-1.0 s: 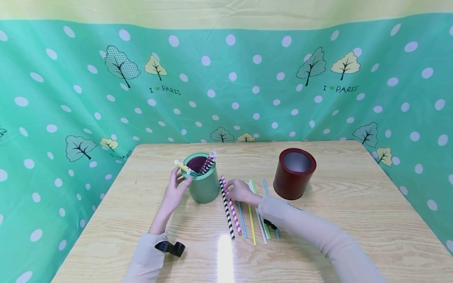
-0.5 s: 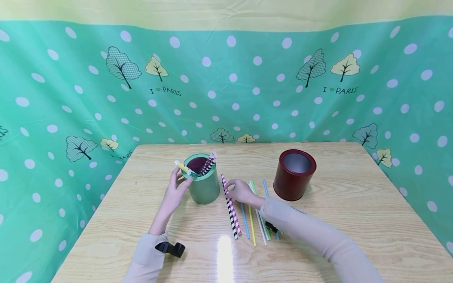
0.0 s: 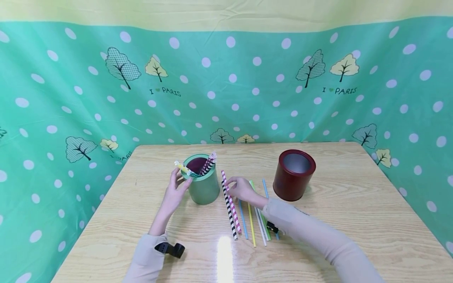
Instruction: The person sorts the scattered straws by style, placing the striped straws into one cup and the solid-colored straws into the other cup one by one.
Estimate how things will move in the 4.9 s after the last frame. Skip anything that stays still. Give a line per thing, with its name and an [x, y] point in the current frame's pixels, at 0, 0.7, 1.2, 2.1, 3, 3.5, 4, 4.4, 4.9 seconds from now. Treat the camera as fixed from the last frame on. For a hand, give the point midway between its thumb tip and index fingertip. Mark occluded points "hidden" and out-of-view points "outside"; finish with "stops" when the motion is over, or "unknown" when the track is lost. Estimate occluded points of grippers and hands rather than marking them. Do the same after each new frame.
pink and white striped straw: [231, 202] [231, 194] [231, 188] [231, 175] [230, 158] [223, 153] [214, 156] [204, 164] [204, 167]
right hand: [223, 191] [226, 182] [227, 176] [231, 164] [231, 153] [223, 151] [214, 152] [208, 150] [216, 155]

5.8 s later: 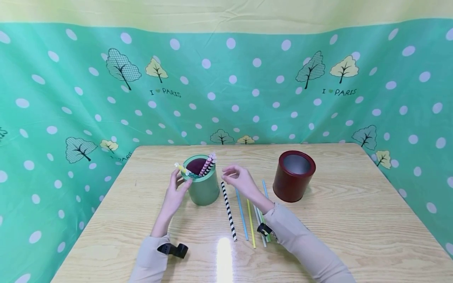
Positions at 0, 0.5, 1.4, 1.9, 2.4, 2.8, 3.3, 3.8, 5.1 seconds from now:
black and white striped straw: [229, 211] [229, 211] [229, 211] [229, 211] [229, 211] [229, 211] [230, 210] [231, 211] [231, 199]
right hand: [220, 174] [221, 183] [222, 195] [222, 199] [222, 202] [221, 204] [221, 206] [221, 207] [226, 189]

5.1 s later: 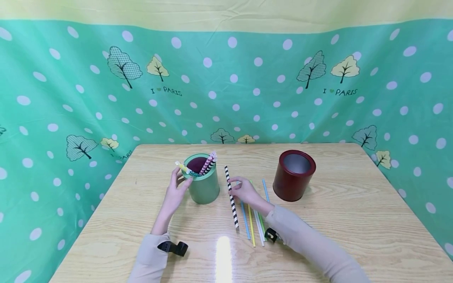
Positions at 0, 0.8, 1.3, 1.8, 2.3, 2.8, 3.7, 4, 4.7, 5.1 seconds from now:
black and white striped straw: [231, 197] [231, 187] [232, 177] [231, 167] [226, 157] [222, 149] [210, 151] [204, 164] stops
right hand: [226, 188] [228, 177] [230, 169] [229, 161] [224, 154] [220, 147] [209, 148] [207, 149] [222, 157] [238, 160]

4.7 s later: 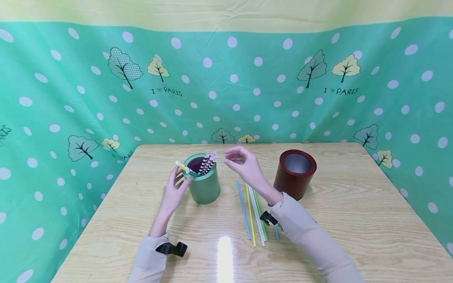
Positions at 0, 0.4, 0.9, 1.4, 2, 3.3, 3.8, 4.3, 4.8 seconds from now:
left hand: [181, 172] [174, 171] [174, 172] [203, 180] [232, 194] [242, 210] [243, 212] stops
right hand: [223, 157] [238, 160] [261, 161] [284, 165] [303, 172] [304, 176] stops

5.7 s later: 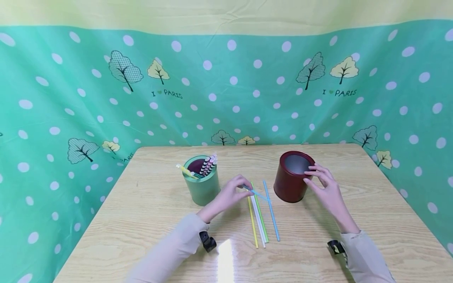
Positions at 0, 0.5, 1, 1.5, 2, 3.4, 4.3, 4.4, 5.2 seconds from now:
blue straw: [252, 191] [255, 172] [263, 156] [271, 146] [276, 141] [289, 169] stops
left hand: [251, 193] [254, 175] [261, 160] [270, 147] [275, 141] [275, 172] [262, 193] [261, 195] [254, 208]

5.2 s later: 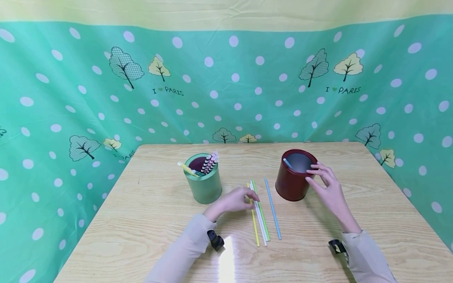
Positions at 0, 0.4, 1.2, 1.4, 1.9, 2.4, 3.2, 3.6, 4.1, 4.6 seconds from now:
yellow straw: [253, 215] [253, 215] [252, 215] [251, 215] [253, 216] [253, 216] [257, 206] [258, 198] [260, 188] [262, 173]
left hand: [255, 206] [253, 211] [251, 214] [250, 215] [250, 217] [252, 218] [254, 207] [255, 200] [257, 190] [262, 175]

